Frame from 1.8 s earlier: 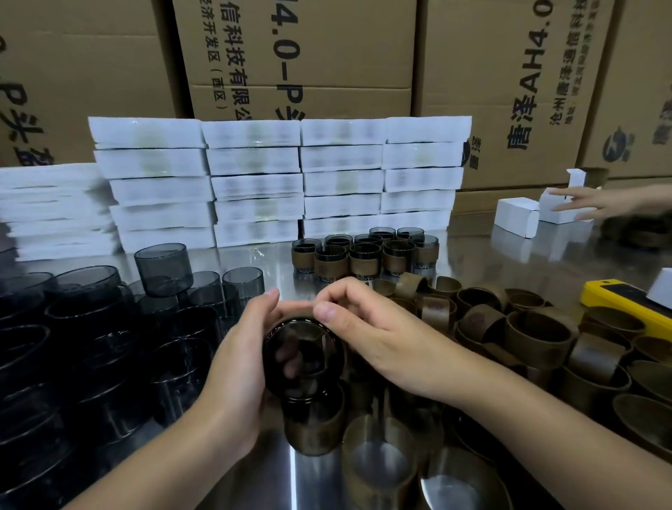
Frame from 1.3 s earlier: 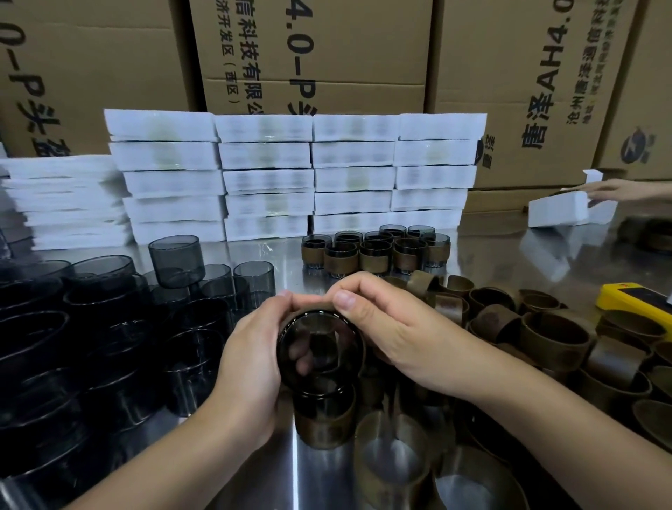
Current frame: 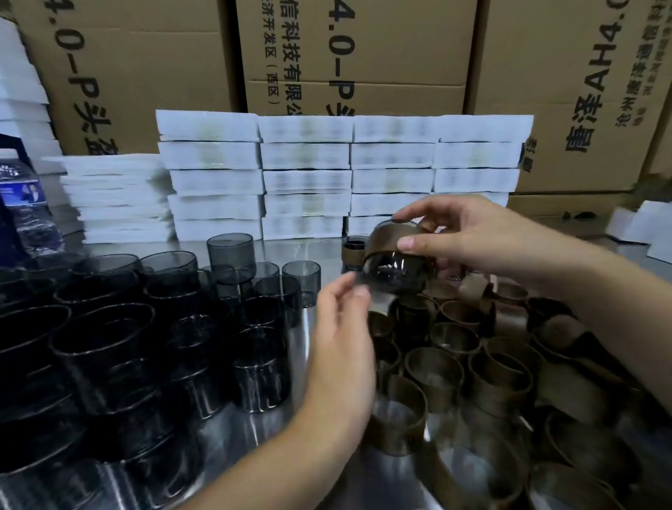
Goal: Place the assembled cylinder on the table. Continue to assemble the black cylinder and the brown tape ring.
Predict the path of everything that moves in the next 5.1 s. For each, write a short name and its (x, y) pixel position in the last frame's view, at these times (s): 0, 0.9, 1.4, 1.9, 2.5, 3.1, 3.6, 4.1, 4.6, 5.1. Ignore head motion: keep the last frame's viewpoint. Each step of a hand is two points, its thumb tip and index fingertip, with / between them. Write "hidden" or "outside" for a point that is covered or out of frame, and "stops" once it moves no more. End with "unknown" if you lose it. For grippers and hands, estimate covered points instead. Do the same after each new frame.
smoky black glass cylinder: (397, 258) (357, 279) stops
smoky black glass cylinder: (231, 258) (231, 258) (231, 258) (246, 241) (406, 262) (369, 295) (363, 294) (368, 297) (380, 294) (391, 301)
brown tape ring: (397, 241) (357, 282) hidden hidden (370, 281) stops
brown tape ring: hidden hidden hidden hidden hidden (412, 320) (411, 312) (416, 253) (412, 260) (395, 279)
left hand: (361, 283)/(371, 269) (465, 370)/(473, 339) (449, 362)/(456, 343) (416, 351)/(411, 321) (398, 302)/(359, 251) (394, 303)/(350, 282) (381, 294)/(344, 271) (375, 294)/(366, 261) (357, 272)/(379, 264) (400, 284)/(399, 280)
right hand: (394, 246)/(389, 224) (368, 277)/(365, 270) (286, 252)/(267, 219) (253, 239)/(251, 231) (437, 257)/(419, 249) (408, 326)/(391, 291) (409, 322)/(386, 297) (427, 270)/(413, 229) (414, 279)/(475, 253) (386, 317)/(459, 293)

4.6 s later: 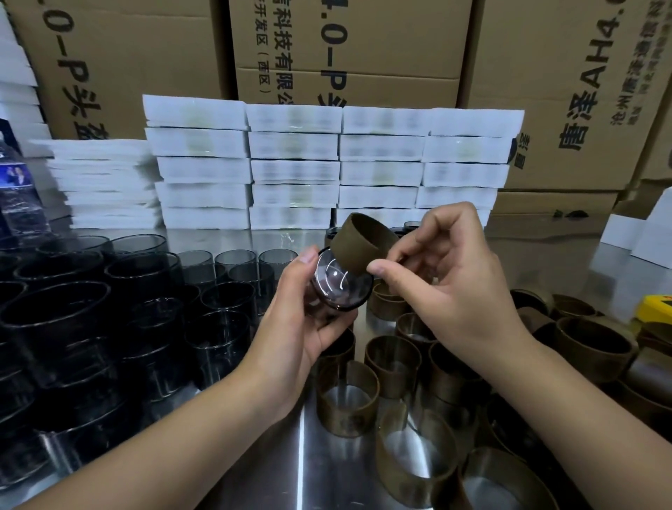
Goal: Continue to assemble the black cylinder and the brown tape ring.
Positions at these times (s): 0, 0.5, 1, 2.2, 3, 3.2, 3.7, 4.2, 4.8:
smoky black glass cylinder: (339, 280) (343, 285) (346, 273) (362, 280) (372, 261) (411, 249) (346, 251) (338, 271) (345, 268)
brown tape ring: (362, 244) (349, 263) (352, 263) (363, 275) (383, 256) (414, 247) (345, 252) (337, 274) (346, 271)
left hand: (313, 256)/(345, 251) (351, 268)/(363, 267) (353, 302)/(342, 263) (353, 286)/(374, 267) (335, 266)/(319, 241) (330, 283)/(344, 272) (407, 370)/(415, 368) (404, 377)/(419, 378) (410, 421)/(413, 334)
right hand: (366, 264)/(421, 238) (339, 301)/(398, 276) (343, 303)/(400, 256) (394, 229)/(367, 246) (397, 237)/(387, 225) (420, 234)/(429, 213) (354, 241)/(347, 223) (351, 261)/(337, 255) (217, 361)/(217, 335)

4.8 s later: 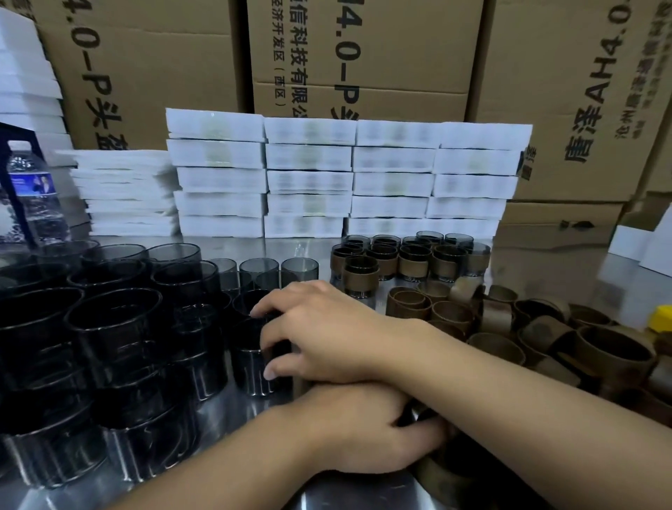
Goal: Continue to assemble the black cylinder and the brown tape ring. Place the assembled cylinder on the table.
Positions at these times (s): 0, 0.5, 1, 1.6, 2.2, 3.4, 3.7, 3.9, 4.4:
smoky black glass cylinder: (258, 358) (387, 247) (379, 284) (349, 281) (344, 277) (364, 291) (376, 292) (388, 298) (377, 283)
brown tape ring: (544, 490) (544, 490) (544, 490) outside (487, 453) (417, 275) (410, 292) (411, 292) (393, 279)
left hand: (446, 423)/(441, 340) (423, 336)/(415, 303) (398, 301)/(389, 274) (346, 269)/(360, 270) (339, 267)/(358, 274) (367, 260)/(359, 253) (356, 249)/(384, 265) (385, 261)/(392, 269) (395, 293)/(369, 263)
right hand: (257, 365)/(252, 340) (414, 242)/(398, 253) (411, 270)/(390, 289) (497, 480)/(441, 419) (441, 401)/(419, 386) (430, 250)/(422, 250) (402, 263)/(401, 261) (402, 260)/(398, 255) (410, 278)/(390, 242)

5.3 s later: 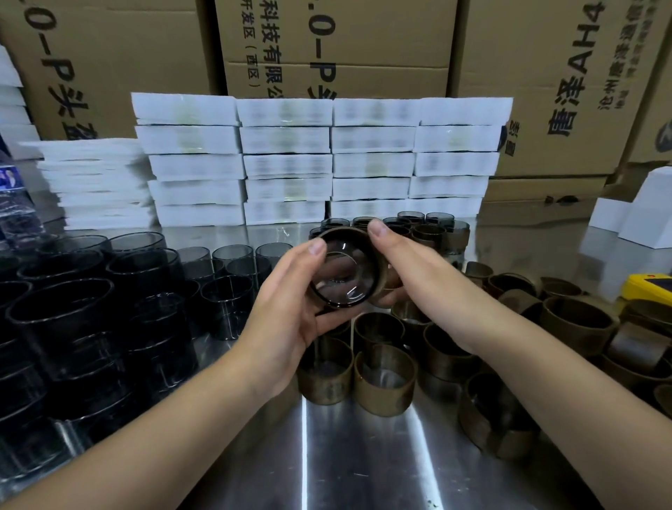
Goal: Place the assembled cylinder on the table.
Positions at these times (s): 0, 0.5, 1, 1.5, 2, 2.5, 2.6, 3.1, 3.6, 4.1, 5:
smoky black glass cylinder: (344, 268) (339, 271) (338, 279) (338, 275) (388, 195) (379, 237) (375, 245) (373, 248) stops
smoky black glass cylinder: (228, 306) (228, 306) (228, 306) (228, 306) (228, 306) (228, 306) (228, 306) (228, 306) (232, 306) (360, 226) (287, 258)
brown tape ring: (349, 264) (341, 273) (341, 282) (340, 284) (390, 194) (378, 239) (374, 248) (372, 252) stops
left hand: (323, 244)/(346, 242) (302, 230)/(362, 246) (291, 234)/(356, 254) (287, 231)/(348, 250) (387, 320)/(403, 316) (399, 335)/(396, 358) (397, 335)/(391, 362) (400, 347)/(399, 360) (406, 378)/(408, 356) (347, 290)/(328, 269) (305, 242)/(297, 243)
right hand: (366, 221)/(344, 255) (371, 225)/(351, 260) (370, 232)/(360, 269) (358, 235)/(343, 269) (394, 194)/(398, 171) (382, 228)/(379, 213) (378, 233)/(375, 221) (325, 229)/(310, 216) (242, 297)/(234, 288) (382, 223)/(375, 226) (344, 398)/(370, 381)

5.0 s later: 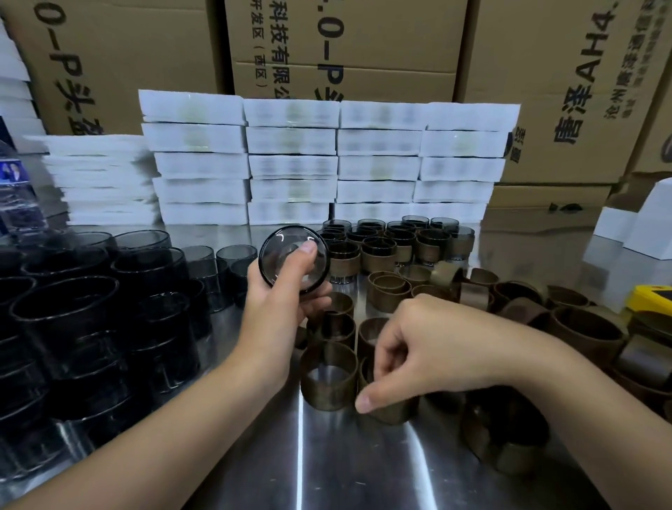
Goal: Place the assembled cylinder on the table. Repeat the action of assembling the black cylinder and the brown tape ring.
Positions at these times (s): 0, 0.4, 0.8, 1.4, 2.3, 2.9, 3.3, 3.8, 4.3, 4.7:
smoky black glass cylinder: (294, 261) (303, 271) (320, 273) (345, 270) (344, 270) (361, 274) (370, 280) (375, 277) stops
brown tape ring: (388, 391) (397, 330) (401, 239) (368, 264) (356, 260) (368, 269) (373, 276) (378, 273) stops
left hand: (313, 246)/(304, 245) (317, 256)/(321, 258) (337, 258)/(336, 251) (348, 261)/(340, 243) (333, 268)/(336, 235) (343, 276)/(358, 241) (352, 270)/(375, 254) (352, 253)/(385, 251) (360, 263)/(395, 263) (363, 274)/(392, 269)
right hand: (350, 406)/(375, 388) (397, 297)/(406, 309) (379, 241)/(410, 272) (358, 299)/(364, 229) (369, 276)/(369, 216) (387, 244)/(381, 234) (399, 226)/(360, 248) (393, 217)/(366, 244) (390, 229)/(377, 236) (389, 232)/(381, 234)

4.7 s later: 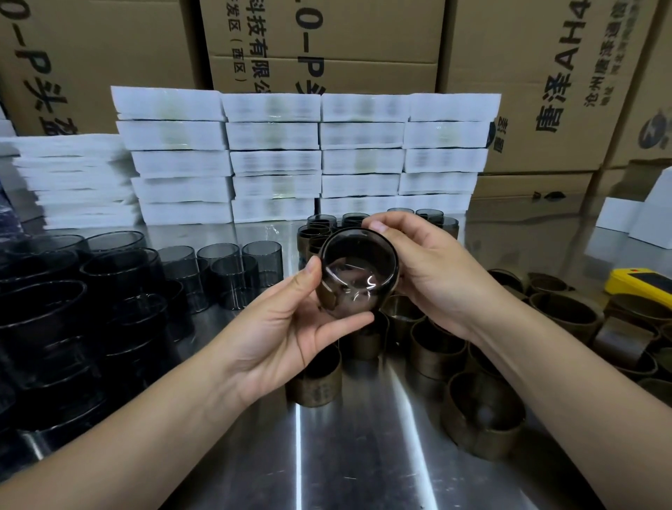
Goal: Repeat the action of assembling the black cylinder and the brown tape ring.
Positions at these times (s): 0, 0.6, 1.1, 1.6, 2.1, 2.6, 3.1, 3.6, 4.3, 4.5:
smoky black glass cylinder: (357, 271) (381, 232) (329, 247) (326, 255) (327, 256) stops
smoky black glass cylinder: (235, 281) (235, 281) (235, 281) (235, 281) (235, 281) (239, 283) (285, 227) (352, 242) (281, 260) (270, 259)
brown tape ring: (359, 268) (387, 223) (325, 241) (321, 257) (325, 258) (329, 260) stops
left hand: (334, 267)/(370, 262) (361, 289)/(357, 252) (396, 382)/(401, 376) (390, 381)/(394, 374) (388, 383)/(393, 375) (378, 365)/(383, 366) (362, 329)/(369, 340) (342, 288)/(315, 228) (302, 256)/(293, 244) (292, 246)/(276, 238)
right hand: (366, 224)/(358, 227) (396, 203)/(395, 201) (327, 226)/(326, 212) (332, 245)/(327, 241) (272, 253)/(263, 243) (247, 277)/(235, 256) (291, 209)/(296, 222) (365, 213)/(352, 232) (357, 330)/(329, 299) (359, 344)/(331, 305)

